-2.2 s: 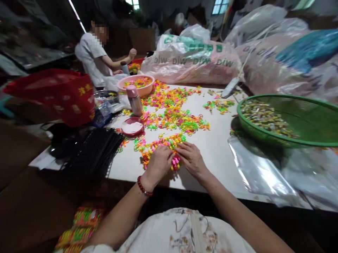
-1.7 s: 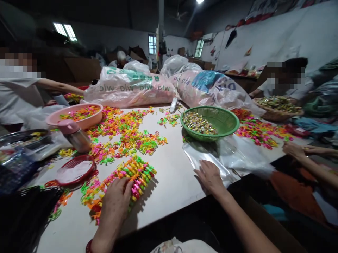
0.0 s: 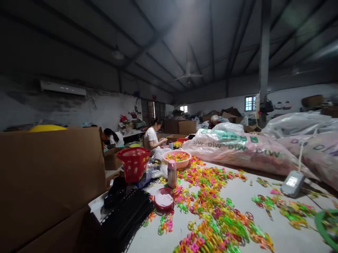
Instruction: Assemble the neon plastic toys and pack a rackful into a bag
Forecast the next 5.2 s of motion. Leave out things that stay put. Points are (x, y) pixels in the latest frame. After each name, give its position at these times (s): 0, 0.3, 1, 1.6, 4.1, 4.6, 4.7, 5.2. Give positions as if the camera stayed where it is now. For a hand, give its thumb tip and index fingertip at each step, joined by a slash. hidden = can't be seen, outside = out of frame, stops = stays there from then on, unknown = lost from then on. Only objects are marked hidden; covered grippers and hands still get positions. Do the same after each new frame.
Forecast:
rack filled with neon toys: (203, 242) (203, 242) (203, 242) (203, 242) outside outside outside outside
clear plastic bag: hidden outside hidden outside (228, 222) (243, 242) (245, 241) outside

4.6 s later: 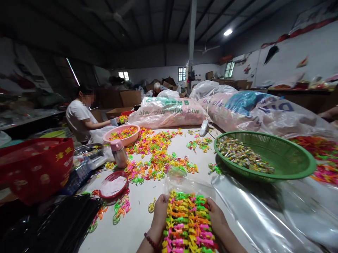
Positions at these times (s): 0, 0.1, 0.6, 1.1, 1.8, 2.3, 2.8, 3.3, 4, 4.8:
rack filled with neon toys: (189, 223) (188, 224) (189, 249) (186, 246) outside (186, 221) (184, 249) (187, 247) (185, 250) (182, 251)
clear plastic bag: (187, 184) (188, 182) (187, 192) (183, 182) (183, 189) (186, 189) (185, 194) (188, 188) (186, 191) (180, 208)
left hand: (174, 203)/(167, 204) (173, 202)/(167, 202) (172, 209)/(170, 209) (170, 188)/(168, 193) (161, 218)/(160, 227) unknown

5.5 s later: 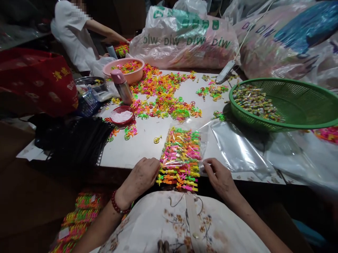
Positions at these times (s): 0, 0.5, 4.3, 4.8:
rack filled with neon toys: (180, 159) (182, 158) (127, 187) (151, 174)
clear plastic bag: (183, 144) (184, 143) (123, 184) (150, 167)
right hand: (204, 164)/(203, 166) (202, 155)/(205, 157) outside unknown

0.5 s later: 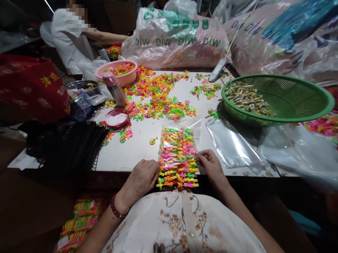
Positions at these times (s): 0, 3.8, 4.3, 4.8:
rack filled with neon toys: (178, 157) (122, 191) (147, 175) (163, 165)
clear plastic bag: (180, 142) (117, 188) (145, 169) (165, 155)
right hand: (198, 153)/(201, 155) outside unknown

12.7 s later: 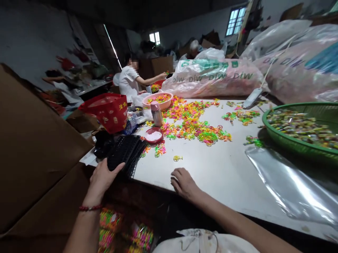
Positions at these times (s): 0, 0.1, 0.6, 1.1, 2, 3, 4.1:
black plastic grid rack: (120, 153) (120, 152) (112, 154) (148, 172) (153, 162) stops
small bunch of neon toys: (160, 150) (160, 150) (158, 149) (174, 154) (180, 156) (204, 160) (204, 162)
left hand: (123, 163)/(110, 159) (122, 163)/(108, 159) (108, 175)/(98, 167) (138, 179)/(153, 181) (166, 182)/(167, 184) (189, 158)/(189, 159) (186, 160)/(187, 160)
right hand: (173, 179)/(170, 177) (172, 171)/(170, 164) (153, 156)/(156, 147) (175, 160)/(175, 152) (177, 159)/(177, 156) (201, 163)/(201, 159) (200, 163)/(200, 161)

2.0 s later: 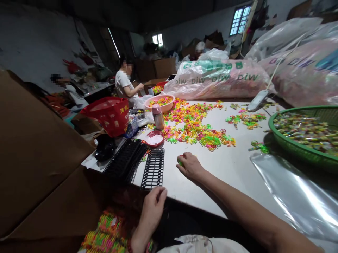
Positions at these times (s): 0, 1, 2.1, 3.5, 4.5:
small bunch of neon toys: (181, 162) (206, 167) (207, 169) (194, 160) (197, 162)
left hand: (166, 190)/(167, 191) (191, 164)/(191, 165) (188, 165)/(189, 166) (184, 164)/(184, 168) (190, 140)/(191, 145)
right hand: (178, 165)/(179, 161) (203, 169)/(204, 165) (203, 170)/(202, 167) (192, 162)/(192, 160) (194, 166)/(195, 166)

